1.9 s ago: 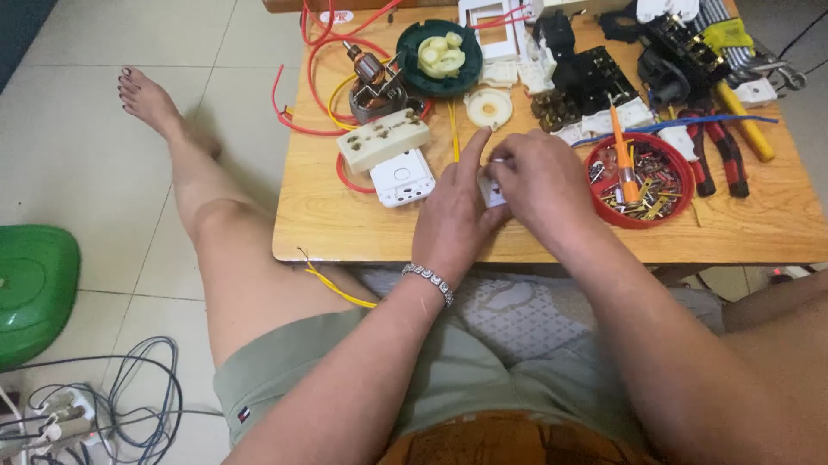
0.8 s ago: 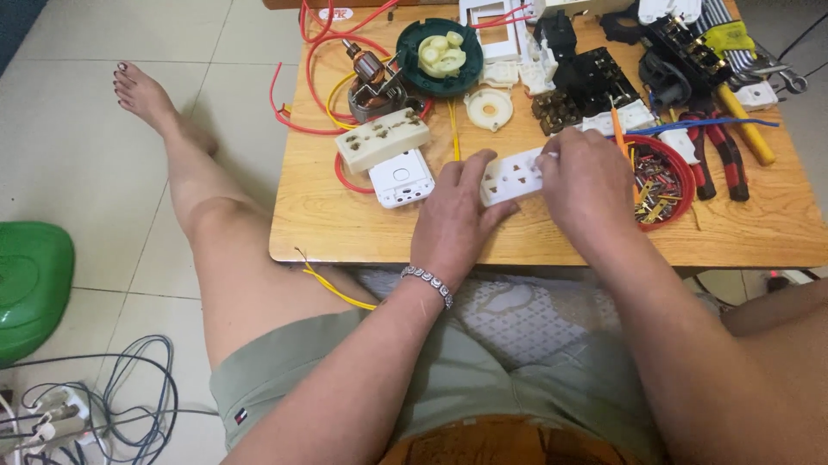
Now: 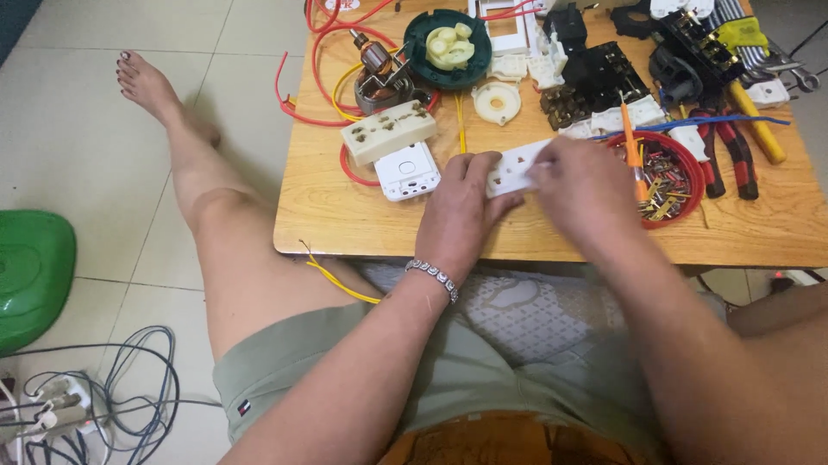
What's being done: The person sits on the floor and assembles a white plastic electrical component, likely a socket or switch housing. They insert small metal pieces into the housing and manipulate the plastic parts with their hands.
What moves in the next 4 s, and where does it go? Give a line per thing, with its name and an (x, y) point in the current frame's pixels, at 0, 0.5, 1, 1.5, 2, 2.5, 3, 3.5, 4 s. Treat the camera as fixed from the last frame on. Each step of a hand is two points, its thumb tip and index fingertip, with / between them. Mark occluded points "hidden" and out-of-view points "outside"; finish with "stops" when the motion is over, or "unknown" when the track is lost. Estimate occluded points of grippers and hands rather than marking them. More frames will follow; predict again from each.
white plastic power strip housing: (520, 167) (532, 165) (529, 163) (533, 164) (532, 166) (540, 164) (556, 142) (545, 146) (546, 152)
small crumpled white tissue: (543, 167) (567, 136) (547, 140) (563, 132) (557, 134) (567, 131) (586, 114) (567, 116) (563, 133)
left hand: (517, 196)/(495, 156) (510, 175)/(489, 163) (502, 180)/(492, 153) (501, 181)/(493, 158) (502, 182)/(494, 157) (528, 190)/(512, 141) (552, 151)/(543, 130) (568, 163)/(542, 145) (561, 156)/(549, 151)
right hand: (545, 177)/(543, 170) (577, 137)/(585, 137) (553, 145)/(560, 132) (572, 139)/(578, 134) (557, 140)/(567, 134) (576, 134)/(578, 127) (590, 121)/(588, 107) (562, 127)/(561, 117) (574, 130)/(578, 123)

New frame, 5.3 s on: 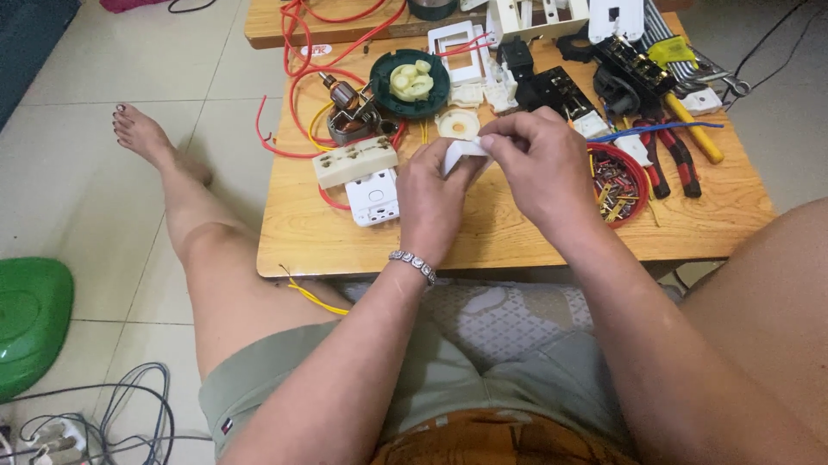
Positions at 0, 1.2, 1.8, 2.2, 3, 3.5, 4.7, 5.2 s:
white plastic power strip housing: (466, 160) (479, 160) (445, 168) (446, 165) (487, 171) (478, 159) (473, 153) (468, 155)
small crumpled white tissue: (481, 142) (483, 125) (432, 150) (450, 141) (490, 120) (485, 126) (480, 129) (473, 131)
left hand: (482, 158)/(473, 153) (490, 159)/(474, 136) (455, 165)/(446, 152) (449, 164)/(444, 152) (485, 181)/(471, 144) (477, 161)/(464, 139) (469, 160)/(457, 136) (467, 161)/(459, 142)
right hand: (489, 147)/(487, 138) (497, 123)/(488, 113) (443, 149)/(439, 140) (460, 157)/(458, 147) (498, 124)/(495, 109) (501, 128)/(488, 117) (489, 130)/(494, 131) (484, 133)/(489, 132)

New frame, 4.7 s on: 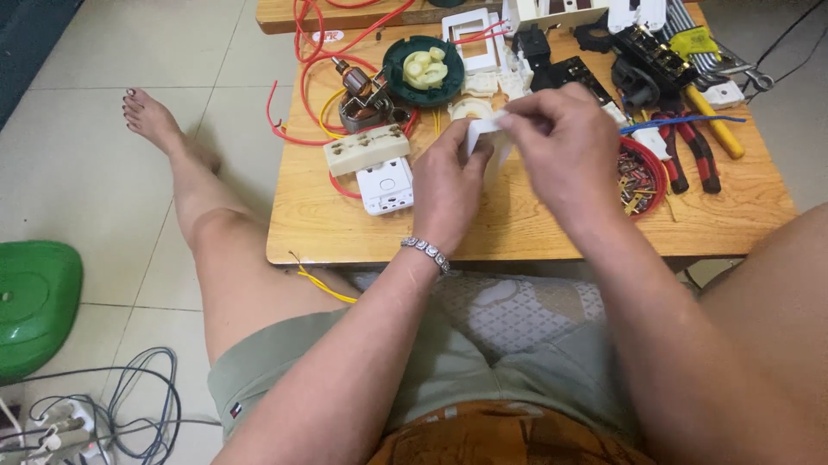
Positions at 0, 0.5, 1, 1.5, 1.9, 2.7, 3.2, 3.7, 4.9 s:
white plastic power strip housing: (489, 142) (484, 144) (485, 142) (484, 151) (471, 149) (483, 157) (481, 155) (502, 164) (492, 149)
small crumpled white tissue: (498, 118) (491, 119) (510, 114) (489, 128) (476, 131) (516, 142) (520, 142) (511, 110) (511, 113)
left hand: (486, 149)/(474, 125) (484, 150)/(476, 130) (480, 146)/(469, 120) (482, 152)/(477, 139) (476, 148)/(467, 135) (468, 155)/(465, 141) (466, 155)/(458, 144) (498, 178)/(485, 149) (491, 158)/(480, 145)
right hand: (508, 118)/(513, 119) (503, 122)/(507, 121) (518, 119)/(518, 102) (492, 135)/(490, 123) (486, 135)/(467, 122) (528, 150)/(515, 144) (525, 148)/(514, 139) (527, 114)/(515, 102) (524, 122)/(516, 96)

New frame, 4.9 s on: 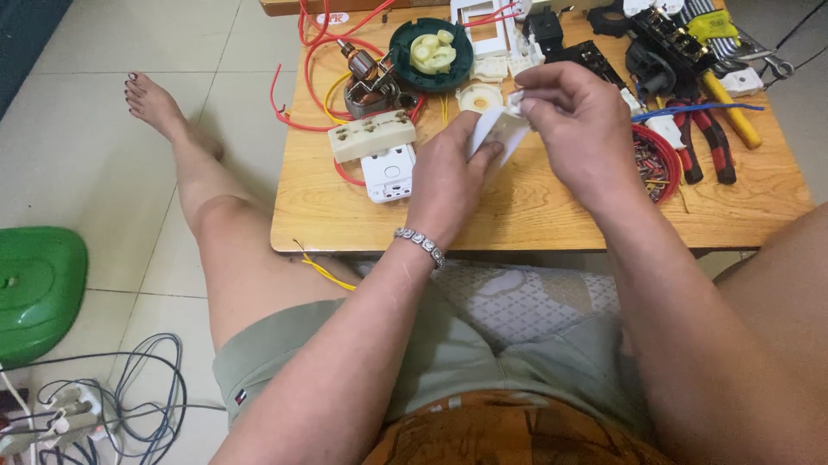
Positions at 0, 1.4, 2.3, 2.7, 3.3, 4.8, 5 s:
white plastic power strip housing: (497, 138) (494, 134) (496, 139) (492, 138) (479, 142) (480, 129) (494, 131)
small crumpled white tissue: (516, 101) (504, 107) (516, 110) (506, 107) (503, 117) (502, 107) (517, 92)
left hand: (496, 148)/(484, 134) (492, 152)/(483, 133) (494, 151)/(487, 136) (493, 145)/(487, 133) (485, 124)/(459, 97) (481, 96)/(472, 94) (504, 101)/(488, 90)
right hand: (530, 110)/(522, 83) (515, 108)/(512, 78) (523, 102)/(518, 80) (517, 107)/(502, 94) (510, 114)/(514, 101) (512, 110)/(510, 100) (517, 103)/(525, 99)

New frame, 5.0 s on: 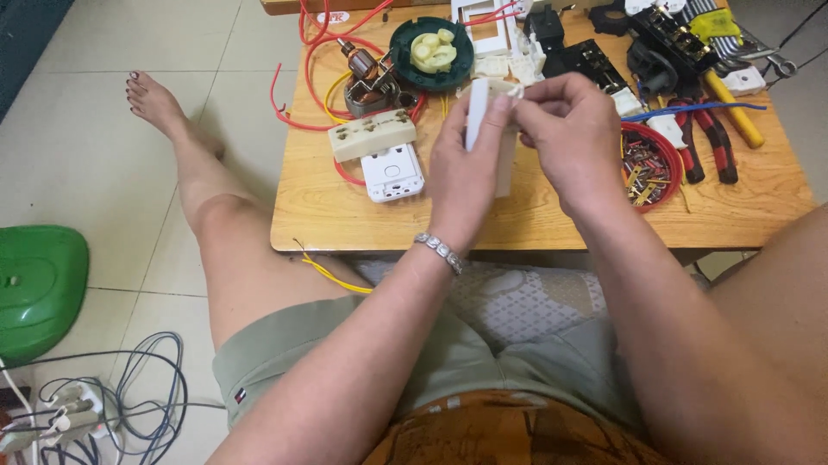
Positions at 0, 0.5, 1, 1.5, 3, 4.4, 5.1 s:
white plastic power strip housing: (493, 133) (498, 127) (494, 119) (478, 117) (475, 104) (479, 114) (485, 123)
small crumpled white tissue: (516, 94) (523, 103) hidden hidden hidden (479, 118) (479, 120)
left hand: (503, 103)/(487, 93) (506, 101)/(486, 86) (502, 86)/(495, 77) (494, 88)/(463, 80) (498, 94)/(470, 63) (416, 85)/(478, 63) (432, 83)/(494, 74)
right hand: (516, 106)/(524, 101) (514, 109)/(536, 91) (520, 91)/(515, 78) (489, 120)/(489, 131) (475, 162)/(482, 170) (478, 122)/(485, 118) (480, 123)/(486, 118)

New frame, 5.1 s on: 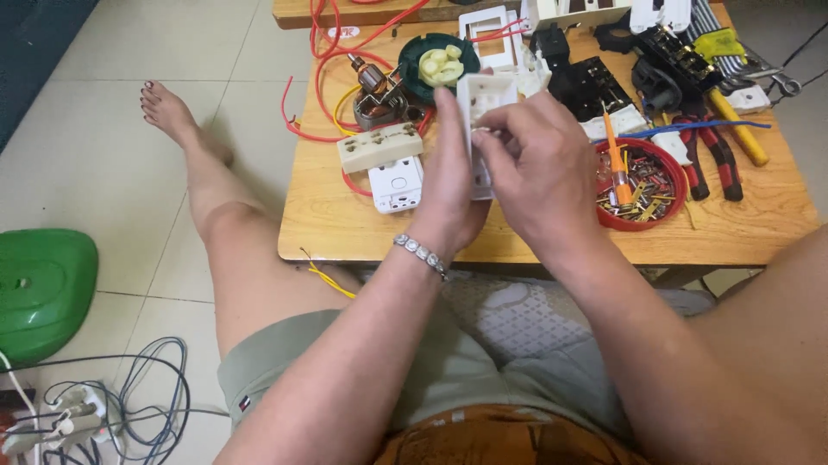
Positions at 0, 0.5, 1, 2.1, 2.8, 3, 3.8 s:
white plastic power strip housing: (488, 134) (509, 137) (502, 149) (494, 138) (481, 127) (462, 123) (466, 128)
small crumpled white tissue: (483, 132) (527, 95) (504, 107) (511, 112) (496, 123) (479, 154) (468, 155)
left hand: (436, 95)/(497, 86) (464, 101)/(515, 99) (471, 106)/(520, 114) (459, 101)/(493, 68) (442, 93)/(483, 87) (424, 92)/(460, 69) (431, 96)/(465, 73)
right hand: (484, 134)/(490, 130) (539, 88)/(541, 93) (503, 110)/(507, 101) (525, 108)/(521, 123) (506, 125)/(509, 122) (483, 160)/(489, 162) (473, 159)/(479, 158)

